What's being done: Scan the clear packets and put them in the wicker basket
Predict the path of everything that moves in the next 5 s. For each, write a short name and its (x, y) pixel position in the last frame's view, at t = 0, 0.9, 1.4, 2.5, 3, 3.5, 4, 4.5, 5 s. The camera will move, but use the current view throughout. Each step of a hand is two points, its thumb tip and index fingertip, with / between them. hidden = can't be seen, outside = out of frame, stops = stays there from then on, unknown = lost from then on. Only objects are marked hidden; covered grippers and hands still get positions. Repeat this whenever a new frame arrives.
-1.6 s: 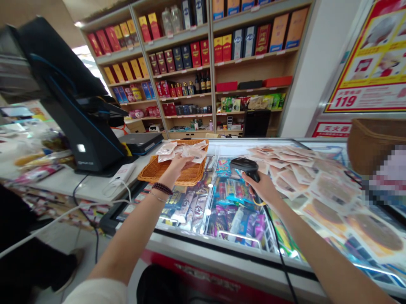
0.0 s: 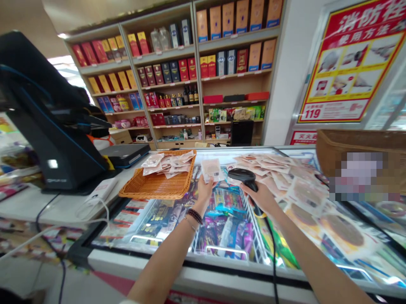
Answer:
black barcode scanner: (244, 177) (331, 186) (261, 172) (225, 179) (225, 178) (230, 177) (235, 178) (248, 176) (239, 181)
clear snack packet: (211, 171) (258, 160) (240, 176) hidden hidden hidden hidden hidden hidden
clear snack packet: hidden hidden hidden (157, 162) (163, 169) (168, 174) (181, 163) (216, 171) (210, 172)
left hand: (215, 175)/(210, 173) (270, 163)/(268, 156) (196, 161)/(196, 158) (161, 166)/(164, 162) (178, 179)/(177, 168) (165, 177)/(162, 173) (175, 162)/(175, 164) (215, 173)/(209, 171) (211, 174)/(205, 172)
right hand: (240, 184)/(247, 193) (318, 188)/(326, 201) (253, 177)/(260, 186) (220, 185)/(226, 192) (220, 185)/(227, 193) (223, 183)/(230, 188) (227, 183)/(234, 189) (242, 183)/(250, 193) (238, 189)/(244, 196)

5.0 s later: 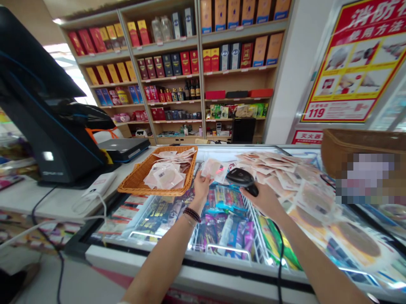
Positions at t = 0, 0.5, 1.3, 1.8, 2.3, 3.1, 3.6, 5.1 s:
black barcode scanner: (243, 180) (265, 175) (332, 188) (271, 173) (232, 178) (247, 173) (237, 182) (348, 185)
clear snack packet: (212, 169) (219, 168) (259, 159) (244, 175) hidden hidden hidden hidden
clear snack packet: (166, 177) (166, 177) (166, 177) (166, 177) (168, 175) (214, 173) (218, 175) hidden
left hand: (213, 171)/(207, 169) (219, 169)/(212, 169) (273, 159)/(270, 153) (208, 165)/(208, 161) (168, 178)/(162, 169) (207, 168)/(208, 169) (218, 183)/(214, 174) unknown
right hand: (241, 188)/(248, 194) (260, 182)/(266, 191) (318, 192)/(326, 205) (262, 178)/(269, 187) (228, 186)/(233, 190) (240, 178)/(246, 186) (234, 191)/(240, 196) (332, 188)/(339, 202)

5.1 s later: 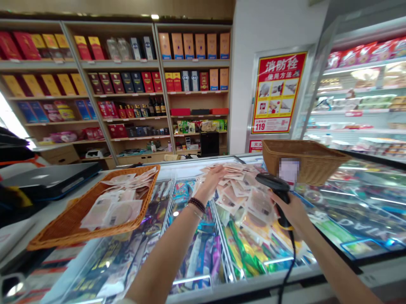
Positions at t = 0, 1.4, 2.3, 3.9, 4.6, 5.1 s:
black barcode scanner: (275, 187) (196, 193) (200, 193) (258, 185) (244, 186) (197, 186)
clear snack packet: (122, 213) (120, 207) (172, 187) (198, 172) (203, 191) hidden
right hand: (266, 191)/(273, 202) (190, 201)/(199, 208) (194, 200)/(202, 208) (248, 190)/(256, 201) (235, 191)/(242, 200) (189, 194)/(198, 200)

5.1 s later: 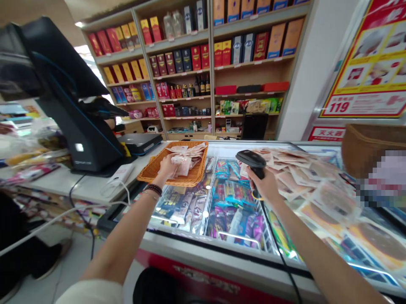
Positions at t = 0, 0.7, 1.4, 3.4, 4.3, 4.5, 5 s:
black barcode scanner: (252, 162) (246, 166) (257, 167) (344, 180) (239, 167) (246, 165) (251, 166)
clear snack packet: (182, 163) (179, 161) (226, 169) (261, 166) hidden hidden hidden
clear snack packet: hidden hidden (168, 169) (168, 169) (175, 166) (176, 165) (182, 152)
right hand: (245, 168)/(251, 176) (239, 172)/(244, 177) (249, 172)/(254, 180) (328, 183)/(335, 198) (234, 171)/(239, 179) (240, 171)/(245, 177) (243, 170)/(249, 177)

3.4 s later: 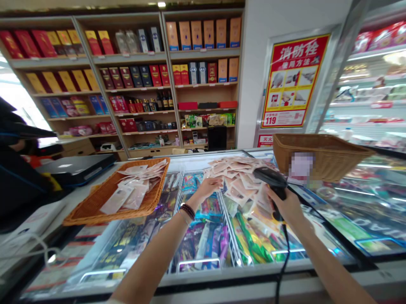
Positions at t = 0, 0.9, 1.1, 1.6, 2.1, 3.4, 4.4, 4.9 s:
black barcode scanner: (272, 182) (196, 183) (202, 181) (207, 181) (207, 182) (199, 189) (260, 174) (239, 180)
clear snack packet: (117, 200) (128, 193) (131, 192) (134, 177) (188, 185) (180, 184) hidden hidden
right hand: (263, 187)/(270, 197) (190, 190)/(198, 196) (195, 188)/(203, 193) (199, 187)/(207, 192) (199, 188)/(207, 193) (195, 196)/(201, 202) (252, 178)/(257, 188) (234, 186)/(240, 193)

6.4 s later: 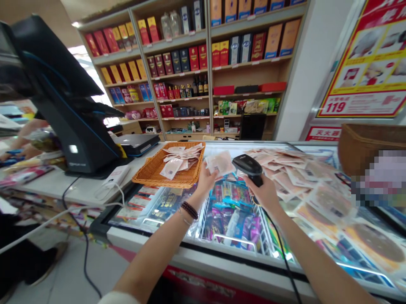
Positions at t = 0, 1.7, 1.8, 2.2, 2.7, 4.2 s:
black barcode scanner: (249, 168) (270, 171) (290, 172) (370, 185) (349, 181) (253, 167)
clear snack packet: (220, 164) (216, 164) (217, 162) (257, 149) (252, 171) hidden
clear snack packet: (171, 169) (171, 169) (171, 169) (171, 169) (171, 169) (196, 149)
left hand: (220, 168)/(211, 159) (219, 174)/(215, 163) (221, 171)/(217, 161) (252, 156)/(248, 148) (246, 173)/(247, 169) (197, 160)/(192, 150)
right hand: (243, 176)/(249, 182) (263, 177)/(267, 185) (280, 177)/(286, 188) (349, 186)/(352, 197) (331, 183)/(338, 200) (244, 171)/(249, 180)

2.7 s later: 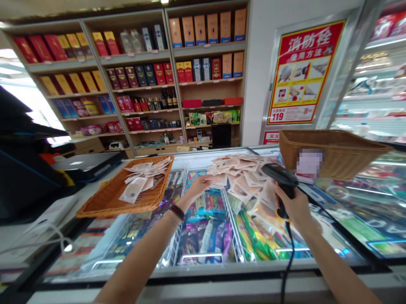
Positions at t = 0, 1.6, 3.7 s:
black barcode scanner: (282, 178) (214, 177) (286, 181)
clear snack packet: (133, 190) (159, 166) (225, 162)
left hand: (212, 183)/(213, 179) (161, 177)/(156, 167) (232, 162)/(230, 161)
right hand: (270, 182)/(278, 195) (206, 183)/(213, 190) (278, 185)/(285, 197)

